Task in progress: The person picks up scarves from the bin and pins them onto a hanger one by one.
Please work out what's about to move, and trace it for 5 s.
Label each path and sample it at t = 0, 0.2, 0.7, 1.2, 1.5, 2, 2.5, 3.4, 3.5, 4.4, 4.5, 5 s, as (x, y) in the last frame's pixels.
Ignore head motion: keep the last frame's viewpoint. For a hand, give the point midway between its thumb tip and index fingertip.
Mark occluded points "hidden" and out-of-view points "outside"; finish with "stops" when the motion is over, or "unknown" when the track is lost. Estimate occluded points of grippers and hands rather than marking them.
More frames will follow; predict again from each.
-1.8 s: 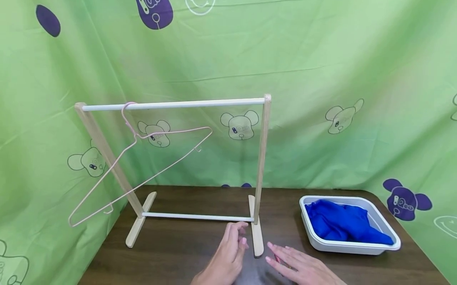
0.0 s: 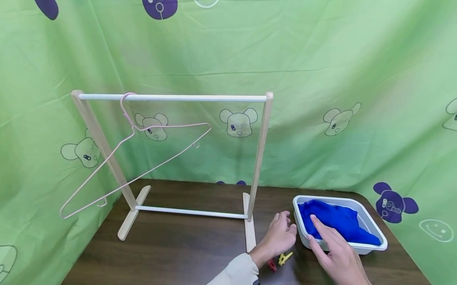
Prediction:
blue fringed scarf: (337, 220) (337, 220) (337, 220) (337, 220) (337, 220) (324, 214) (322, 215) (320, 212) (321, 212) (317, 216) (318, 217) (322, 217)
left hand: (305, 218) (309, 217) (314, 220) (317, 225) (317, 224) stops
right hand: (321, 228) (324, 226) (328, 224) (339, 218) (344, 213) (347, 219) (340, 225) (337, 216) (336, 218) (341, 218) (343, 215) (356, 215)

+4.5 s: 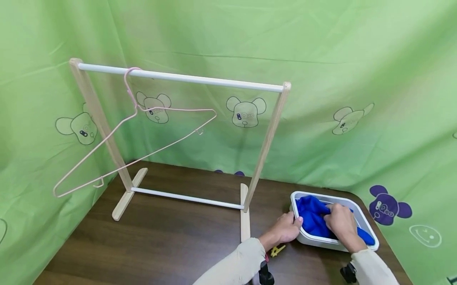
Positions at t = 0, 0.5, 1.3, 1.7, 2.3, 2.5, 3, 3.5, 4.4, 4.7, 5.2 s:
blue fringed scarf: (320, 217) (327, 218) (333, 215) (336, 214) (339, 212) (341, 211) (348, 207) (351, 206) (359, 204) (361, 205) (365, 203)
left hand: (313, 219) (313, 219) (313, 219) (311, 221) (311, 221) (311, 222) (311, 222) (310, 221) (301, 212) (300, 211) (295, 217)
right hand: (339, 214) (354, 216) (363, 204) (368, 202) (377, 195) (381, 193) (394, 184) (404, 182) (410, 179) (411, 177) (412, 172)

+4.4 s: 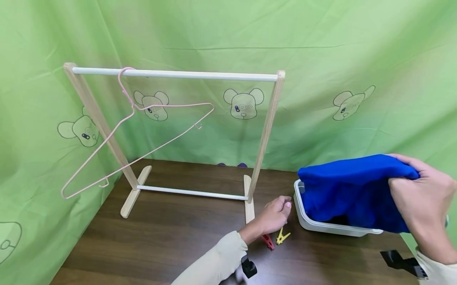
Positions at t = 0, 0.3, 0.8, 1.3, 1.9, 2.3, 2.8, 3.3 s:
blue fringed scarf: (356, 191) (357, 191) (359, 188) (360, 183) (367, 180) (367, 180) (368, 177) (371, 176)
left hand: (303, 201) (302, 200) (297, 206) (285, 206) (275, 206) (267, 206) (262, 206) (255, 204)
right hand: (411, 162) (412, 160) (412, 155) (411, 154) (422, 144) (424, 144) (434, 139) (441, 134)

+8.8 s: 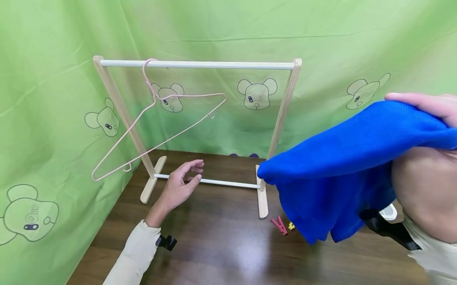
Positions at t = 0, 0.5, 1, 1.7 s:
left hand: (214, 168) (212, 165) (197, 152) (183, 133)

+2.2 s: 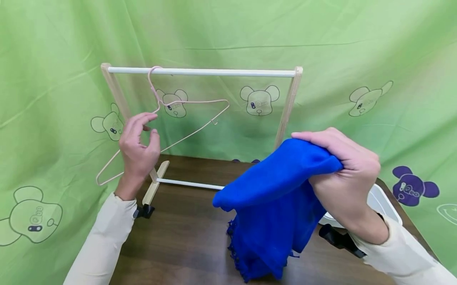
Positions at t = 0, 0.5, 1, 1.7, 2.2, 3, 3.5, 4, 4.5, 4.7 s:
blue fringed scarf: hidden (266, 206) (262, 208) (262, 212) (267, 215) (266, 215) (266, 215) (266, 218) (262, 219) (256, 218)
pink wire hanger: (161, 120) (161, 120) (161, 120) (165, 117) (166, 115) (161, 111) (156, 107) (158, 117) (165, 131) (166, 135)

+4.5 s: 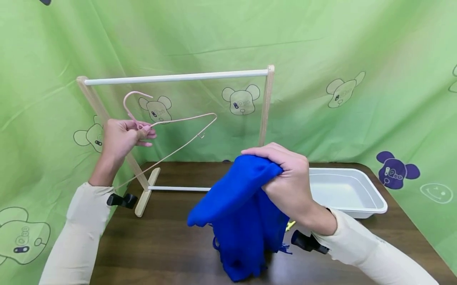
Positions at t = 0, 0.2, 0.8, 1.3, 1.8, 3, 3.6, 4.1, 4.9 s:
blue fringed scarf: (241, 214) (235, 214) (216, 209) (205, 207) (199, 200) (197, 197) (198, 196) (199, 199) (196, 202)
pink wire hanger: (147, 138) (149, 141) (152, 146) (153, 147) (158, 151) (161, 151) (163, 151) (165, 150) (172, 155)
left hand: (164, 127) (166, 130) (169, 134) (170, 136) (173, 141) (175, 142) (178, 142) (181, 141) (189, 148)
right hand: (265, 159) (259, 157) (236, 151) (223, 146) (214, 137) (202, 135) (203, 139) (200, 145) (205, 155)

